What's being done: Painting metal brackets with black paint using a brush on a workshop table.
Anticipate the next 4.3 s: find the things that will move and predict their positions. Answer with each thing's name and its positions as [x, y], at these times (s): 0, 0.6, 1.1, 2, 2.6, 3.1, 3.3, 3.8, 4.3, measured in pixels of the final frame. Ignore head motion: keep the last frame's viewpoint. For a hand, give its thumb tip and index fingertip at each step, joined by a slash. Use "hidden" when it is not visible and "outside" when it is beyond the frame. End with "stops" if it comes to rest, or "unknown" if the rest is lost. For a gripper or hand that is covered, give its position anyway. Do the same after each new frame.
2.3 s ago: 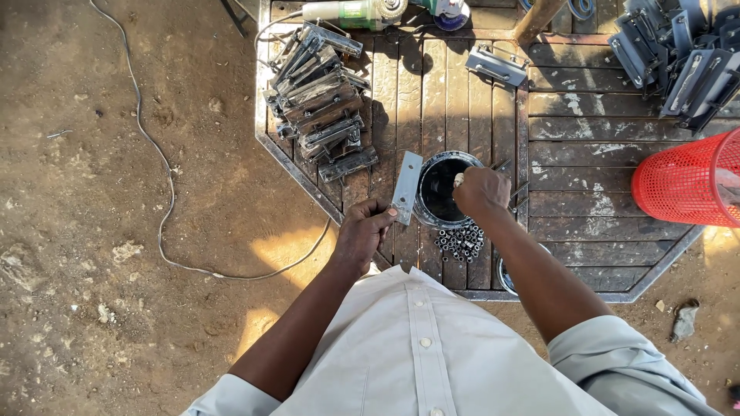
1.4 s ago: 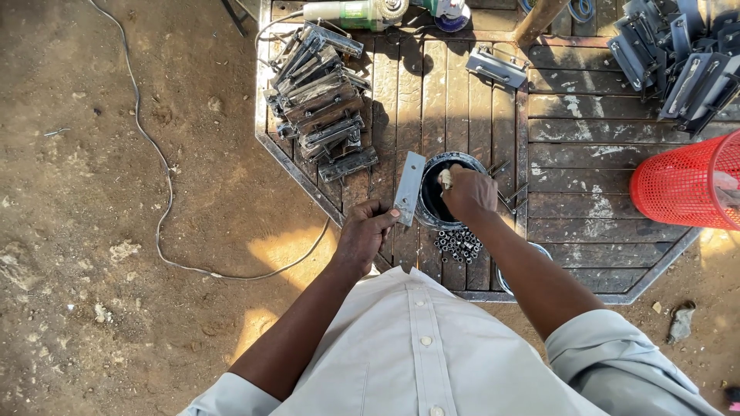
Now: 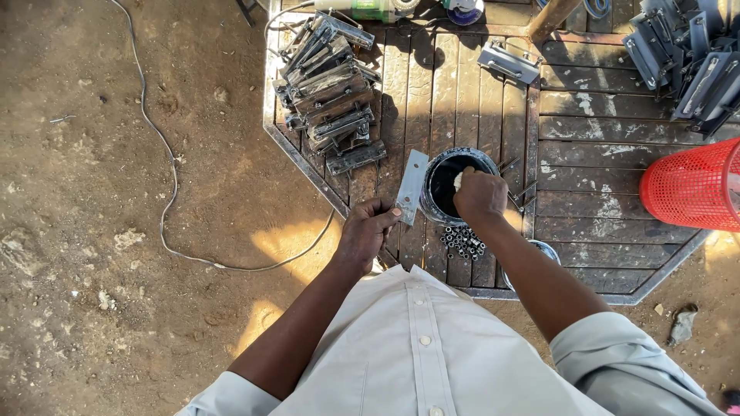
right hand: [467, 189]/[472, 179] [469, 183]/[477, 173] [452, 174]/[462, 181] [470, 191]/[477, 193] [479, 186]/[482, 184] [461, 182]/[469, 175] [474, 191]/[482, 183] [460, 179]/[469, 173] [450, 178]/[456, 182]

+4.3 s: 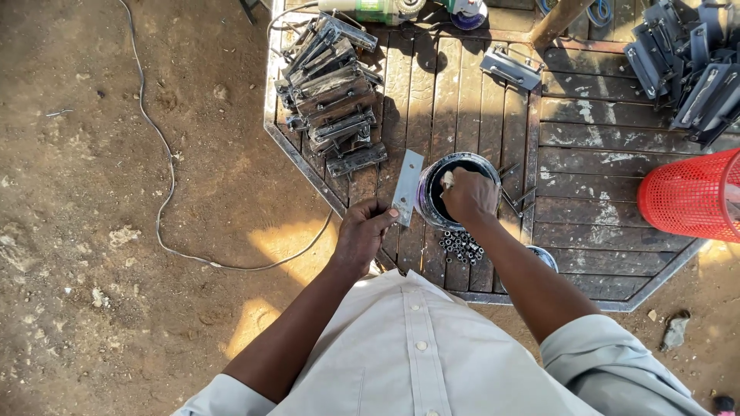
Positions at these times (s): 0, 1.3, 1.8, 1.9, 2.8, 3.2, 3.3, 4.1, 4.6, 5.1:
grey metal bracket with two holes: [408, 187] [411, 184] [408, 185] [411, 184] [433, 194] [435, 195] [436, 195] [435, 196] [439, 195] [441, 194]
paintbrush with pale handle: [447, 181] [459, 182] [484, 193] [482, 196] [485, 209] [485, 211] [487, 211] [477, 205] [467, 214] [492, 196]
left hand: [397, 210]/[394, 217] [399, 210]/[396, 216] [398, 207]/[396, 213] [400, 206]/[401, 212] [422, 215]/[422, 222] [423, 216]/[423, 224] [423, 216]/[424, 224] [421, 217]/[421, 224] [426, 221]/[422, 228] [428, 220]/[423, 227]
right hand: [451, 182]/[458, 186] [460, 184]/[469, 180] [491, 197]/[503, 199] [494, 201]/[505, 204] [501, 221]/[511, 227] [500, 226]/[509, 229] [503, 220]/[512, 220] [482, 211]/[498, 218] [475, 218]/[488, 221] [499, 206]/[518, 216]

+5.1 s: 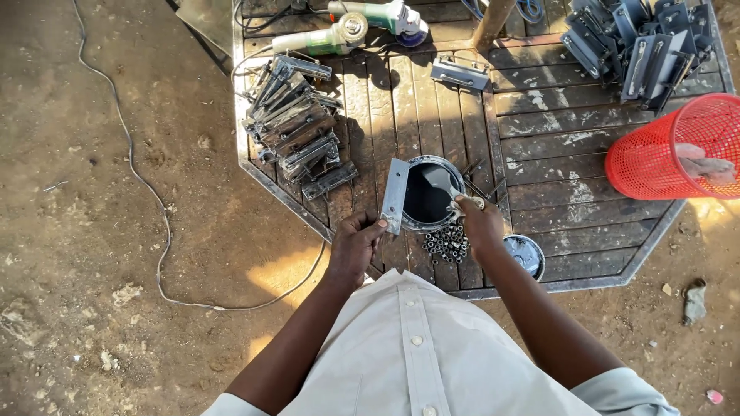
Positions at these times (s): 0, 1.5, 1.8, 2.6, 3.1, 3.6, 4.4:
paintbrush with pale handle: [451, 192] [446, 206] [454, 211] [451, 201] [449, 204] stops
right hand: [457, 199]/[481, 206] [454, 214]/[460, 224] [467, 220]/[471, 234] [466, 213]/[473, 204] [464, 219]/[467, 207] [467, 221]/[468, 208] [461, 229]/[462, 206]

